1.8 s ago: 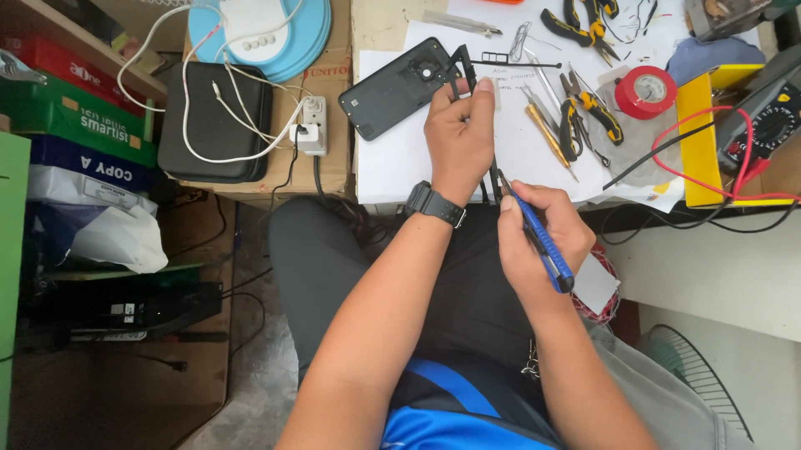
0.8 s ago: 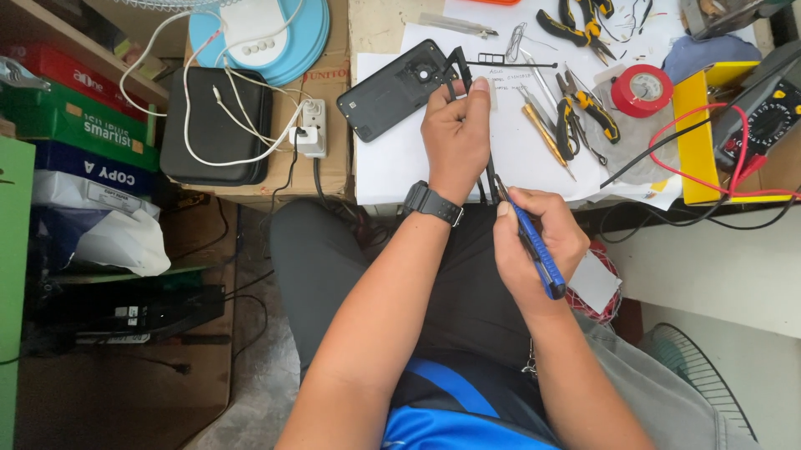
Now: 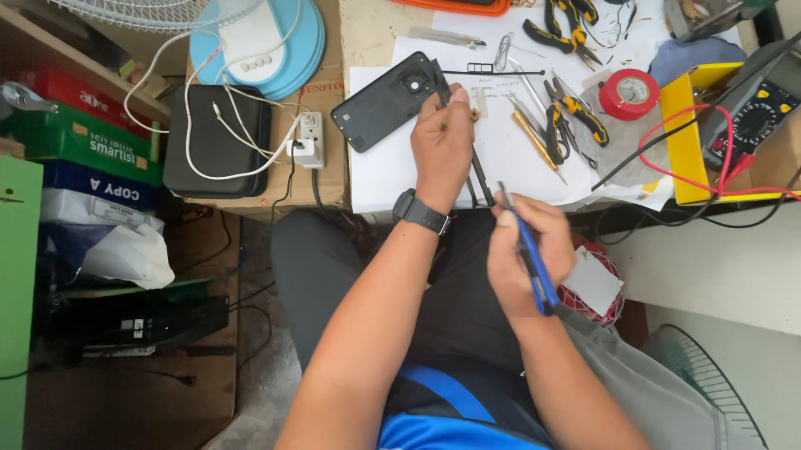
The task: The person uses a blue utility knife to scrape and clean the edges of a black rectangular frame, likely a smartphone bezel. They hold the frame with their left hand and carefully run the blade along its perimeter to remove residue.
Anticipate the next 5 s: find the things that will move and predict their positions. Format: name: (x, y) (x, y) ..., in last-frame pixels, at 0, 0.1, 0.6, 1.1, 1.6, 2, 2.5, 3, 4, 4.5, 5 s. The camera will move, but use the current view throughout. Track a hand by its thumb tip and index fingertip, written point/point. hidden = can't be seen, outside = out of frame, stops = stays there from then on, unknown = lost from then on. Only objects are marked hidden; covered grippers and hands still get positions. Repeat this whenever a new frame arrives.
blue utility knife: (531, 255) (542, 251) (532, 246) (530, 249) (537, 245) (543, 208) (592, 200) (579, 204) (598, 215) (595, 210) (581, 203)
black rectangular phone frame: (463, 135) (463, 135) (464, 138) (467, 139) (471, 137) (481, 130) (538, 95) (516, 101) (526, 94) (530, 95) (506, 102)
left hand: (461, 97)/(475, 143) (463, 96)/(474, 148) (465, 101)/(477, 150) (466, 101)/(482, 146) (476, 106)/(483, 145) (466, 86)/(499, 133) (406, 85)/(406, 75) (394, 105)/(395, 111) (471, 164)/(482, 162) (486, 173)/(497, 176) (490, 176)/(499, 179)
right hand: (509, 215)/(517, 206) (522, 210)/(531, 202) (502, 208)/(510, 202) (500, 207)/(503, 198) (507, 204)/(511, 197) (522, 177)/(519, 160) (547, 165)/(561, 148) (532, 168)/(545, 151) (554, 169)/(566, 153) (546, 172)/(551, 155) (536, 175)/(537, 158)

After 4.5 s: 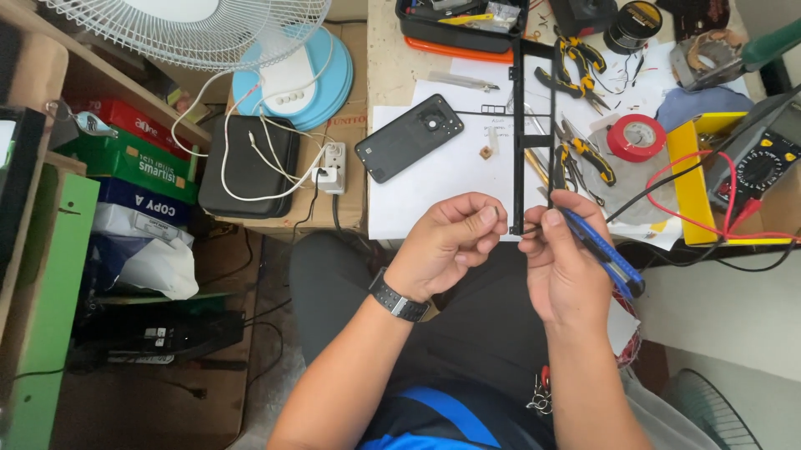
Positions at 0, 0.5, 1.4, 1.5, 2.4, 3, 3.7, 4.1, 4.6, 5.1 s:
blue utility knife: (598, 249) (585, 242) (571, 236) (572, 236) (571, 238) (570, 237) (566, 238) (566, 236) (565, 237) (576, 235)
black rectangular phone frame: (537, 140) (515, 146) (502, 150) (503, 150) (494, 156) (491, 155) (496, 156) (495, 155) (496, 155) (512, 149)
left hand: (494, 209)/(505, 213) (498, 212)/(507, 216) (500, 212)/(507, 217) (499, 212)/(505, 217) (497, 217)/(503, 218) (495, 218)/(500, 215) (478, 206)/(479, 203) (475, 206)/(476, 204) (467, 203)/(468, 203) (436, 158)/(444, 160)
right hand: (552, 211)/(557, 195) (543, 213)/(544, 197) (527, 217)/(522, 197) (526, 218)/(522, 198) (525, 218)/(521, 200) (522, 218)/(520, 201) (521, 218)/(517, 201) (522, 217)/(518, 201) (521, 217)/(521, 201) (533, 212)/(532, 197)

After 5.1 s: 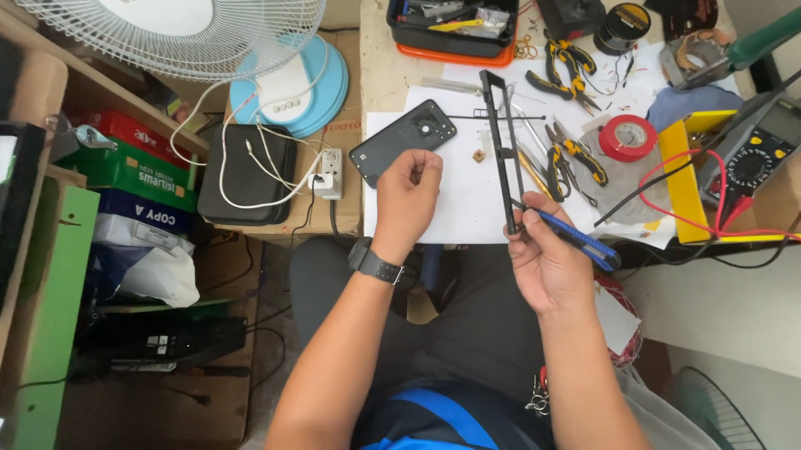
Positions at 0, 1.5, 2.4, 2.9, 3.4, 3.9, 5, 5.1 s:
blue utility knife: (571, 236) (546, 263) (528, 255) (525, 249) (526, 249) (520, 248) (526, 267) (530, 270)
black rectangular phone frame: (506, 153) (463, 151) (461, 162) stops
left hand: (430, 162)/(438, 164) (460, 138)/(464, 125) (465, 159)/(454, 128) (466, 159)/(451, 127) (467, 159)/(452, 127) (466, 158)/(452, 130) (467, 158)/(457, 136) (468, 159)/(458, 137)
right hand: (527, 214)/(527, 199) (515, 222)/(518, 215) (502, 217)/(505, 207) (496, 216)/(498, 204) (498, 217)/(498, 205) (490, 214)/(484, 205) (500, 226)/(497, 221) (504, 228)/(500, 223)

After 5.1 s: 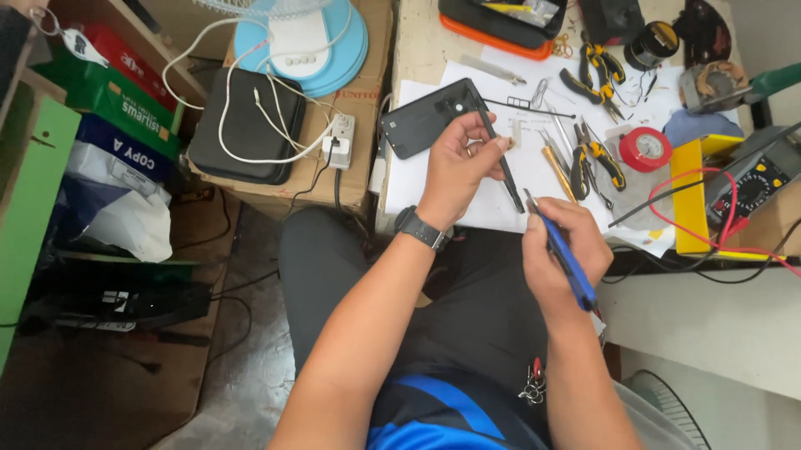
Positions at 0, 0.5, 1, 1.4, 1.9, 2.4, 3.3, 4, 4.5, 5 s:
blue utility knife: (564, 255) (562, 240) (562, 234) (556, 235) (553, 242) (565, 241) (561, 235) (559, 239) (553, 243) (552, 249)
right hand: (543, 212)/(541, 206) (535, 201)/(535, 192) (534, 200)/(532, 189) (531, 197)/(528, 189) (531, 203)/(528, 198) (542, 203)/(542, 195) (535, 200)/(536, 188) (536, 200)/(532, 192) (536, 204)/(529, 195) (535, 210)/(530, 203)

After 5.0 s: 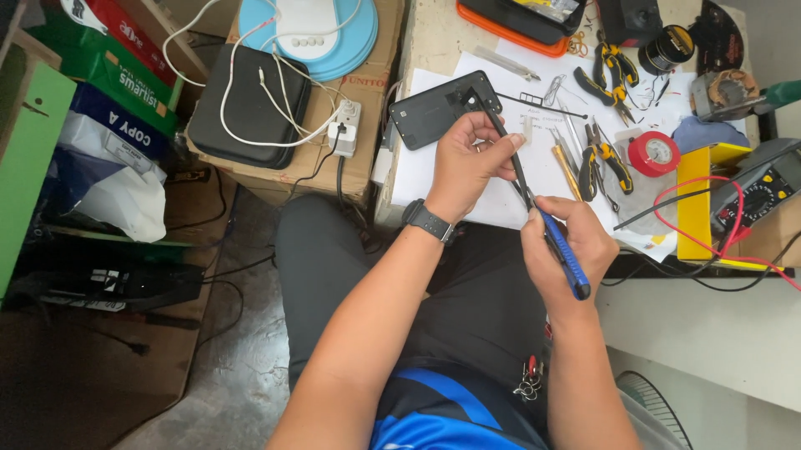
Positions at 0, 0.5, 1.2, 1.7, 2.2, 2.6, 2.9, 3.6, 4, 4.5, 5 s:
blue utility knife: (561, 250) (560, 259) (598, 248) (607, 242) (604, 245) (596, 246) (586, 243) (586, 219) (556, 237) (528, 234) (526, 236)
black rectangular phone frame: (508, 145) (507, 141) (536, 145) (560, 144) (544, 150) (531, 160) (508, 171) (489, 181) (485, 174) stops
left hand: (516, 137)/(503, 125) (517, 136)/(505, 123) (529, 145)/(520, 126) (606, 344)/(593, 348) outside (563, 203)/(588, 173) (514, 191)/(521, 189) (504, 203)/(512, 192) (503, 193)/(505, 191) stops
right hand: (546, 209)/(541, 202) (540, 215)/(539, 212) (554, 208)/(581, 182) (587, 197)/(607, 180) (582, 197)/(598, 182) (572, 200)/(587, 185) (560, 202)/(572, 189) (589, 231)/(592, 178) (564, 231)/(571, 206) (526, 230)/(526, 206) (523, 229)/(524, 206)

